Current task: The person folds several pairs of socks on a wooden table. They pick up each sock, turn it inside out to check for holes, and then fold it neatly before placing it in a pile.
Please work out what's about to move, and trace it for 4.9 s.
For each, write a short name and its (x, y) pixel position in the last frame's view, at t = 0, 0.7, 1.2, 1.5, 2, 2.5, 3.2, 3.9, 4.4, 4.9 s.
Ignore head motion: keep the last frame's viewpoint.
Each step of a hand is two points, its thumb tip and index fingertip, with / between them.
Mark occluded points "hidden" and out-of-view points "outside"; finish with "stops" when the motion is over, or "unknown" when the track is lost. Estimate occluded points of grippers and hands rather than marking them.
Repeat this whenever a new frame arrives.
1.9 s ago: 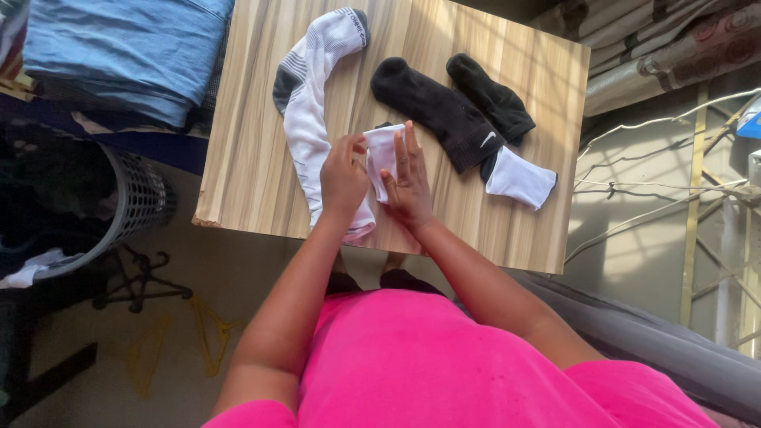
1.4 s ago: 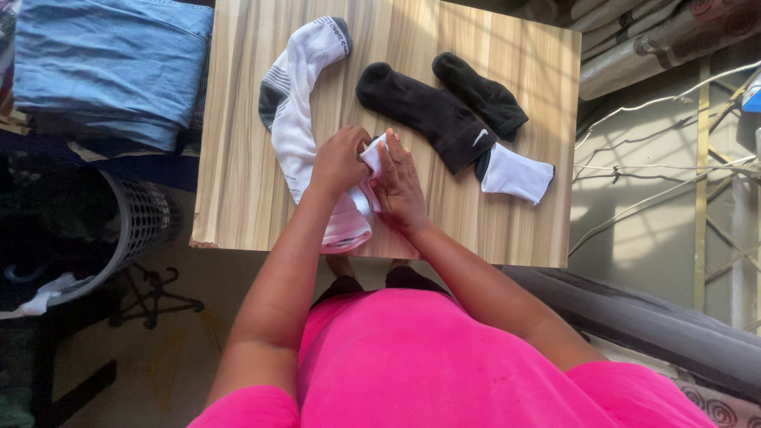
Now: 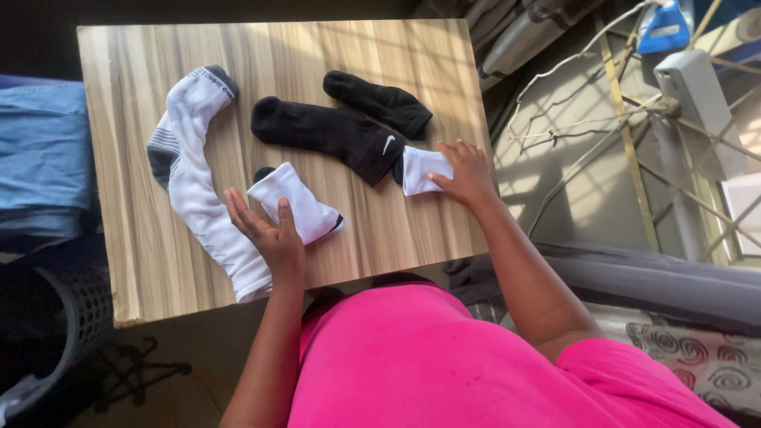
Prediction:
white sock with dark toe: (295, 204) (310, 217) (262, 240) (175, 235) (140, 187) (163, 130) (136, 111) stops
white sock with dark sole: (424, 170) (382, 196) (300, 212) (186, 193) (160, 117) (196, 109) (180, 101) (190, 100) stops
long white sock with grey heel: (190, 178) (190, 178) (190, 178) (190, 178) (190, 178) (190, 178) (190, 178) (287, 182) (282, 193) (277, 185)
left hand: (284, 199)/(234, 189) (294, 230)/(248, 200) (237, 253)/(182, 236) (129, 245)/(67, 231) (80, 186)/(29, 159) (111, 122)/(66, 83) (145, 130)/(108, 88) (255, 220)/(246, 175) (264, 225)/(271, 189) (315, 252)/(304, 228)
right hand: (429, 176)/(440, 143) (386, 203)/(373, 177) (306, 218)/(285, 193) (176, 191)/(165, 171) (142, 111)/(145, 96) (172, 103)/(184, 77) (171, 124)/(173, 83) (314, 248)/(325, 227) (338, 267)/(333, 223) (330, 199)/(315, 189)

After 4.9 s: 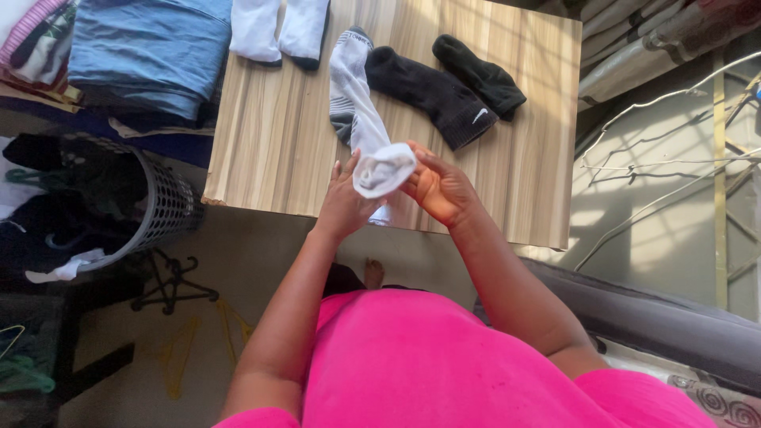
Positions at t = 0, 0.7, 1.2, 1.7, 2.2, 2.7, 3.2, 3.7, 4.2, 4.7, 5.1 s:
long white sock with grey heel: (366, 131) (358, 131) (358, 135) (348, 144) (334, 132) (333, 140) (325, 139) (335, 127) (373, 39) (363, 43) (363, 43)
black Nike sock: (433, 95) (433, 95) (433, 95) (433, 95) (433, 95) (433, 95) (433, 95) (444, 130) (461, 128) (469, 135) (447, 142)
left hand: (385, 205)/(381, 179) (357, 165)/(344, 162) (335, 132)/(334, 101) (346, 181)/(341, 155) (297, 154)/(301, 154) (303, 168)/(304, 161) (352, 184)/(314, 140) (356, 171)/(348, 132) (391, 81)/(388, 37) (440, 131)/(444, 89) (456, 188)/(453, 144)
right hand: (421, 151)/(404, 142) (383, 199)/(354, 174) (371, 204)/(350, 188) (368, 152)/(367, 135) (351, 94)/(349, 91) (345, 140)/(356, 83) (310, 132)/(310, 94) (374, 140)/(371, 115) (392, 150)/(388, 133) (509, 133)/(535, 120) (486, 149)/(505, 145)

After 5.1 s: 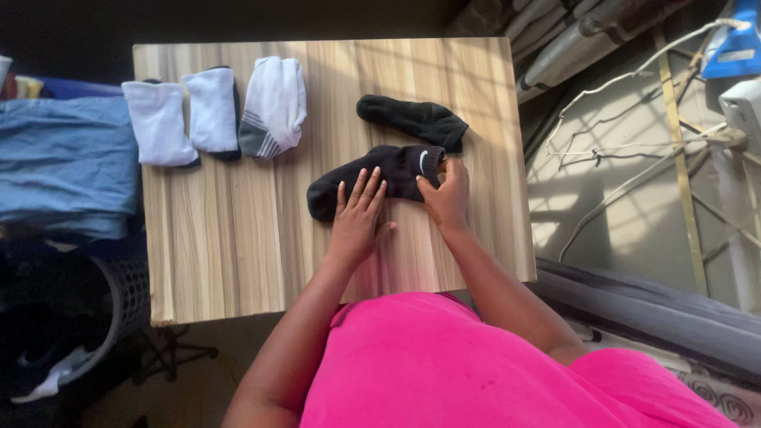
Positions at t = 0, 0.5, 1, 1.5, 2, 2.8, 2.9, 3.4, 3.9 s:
long white sock with grey heel: (274, 107) (274, 107) (274, 107) (274, 107) (274, 107) (283, 84) (286, 82) (284, 107) (285, 110)
black Nike sock: (380, 175) (309, 180) (327, 172) (344, 176) (337, 104) (348, 94) stops
short plain black sock: (414, 121) (414, 121) (414, 121) (414, 115) (419, 149) (342, 134) (338, 133) (368, 120) (370, 179)
left hand: (395, 222)/(382, 180) (283, 205)/(266, 182) (340, 183)/(320, 146) (347, 218)/(352, 190) (367, 140)/(349, 107) (309, 122)/(304, 106) (312, 125)/(306, 108) (330, 154)/(309, 122) (338, 160)/(341, 153)
right hand: (418, 176)/(436, 168) (315, 199)/(316, 177) (334, 163)/(329, 132) (398, 144)/(399, 110) (426, 158)/(425, 150) (351, 139)/(341, 126) (346, 135)/(340, 116) (371, 129)/(363, 118) (387, 211)/(381, 171)

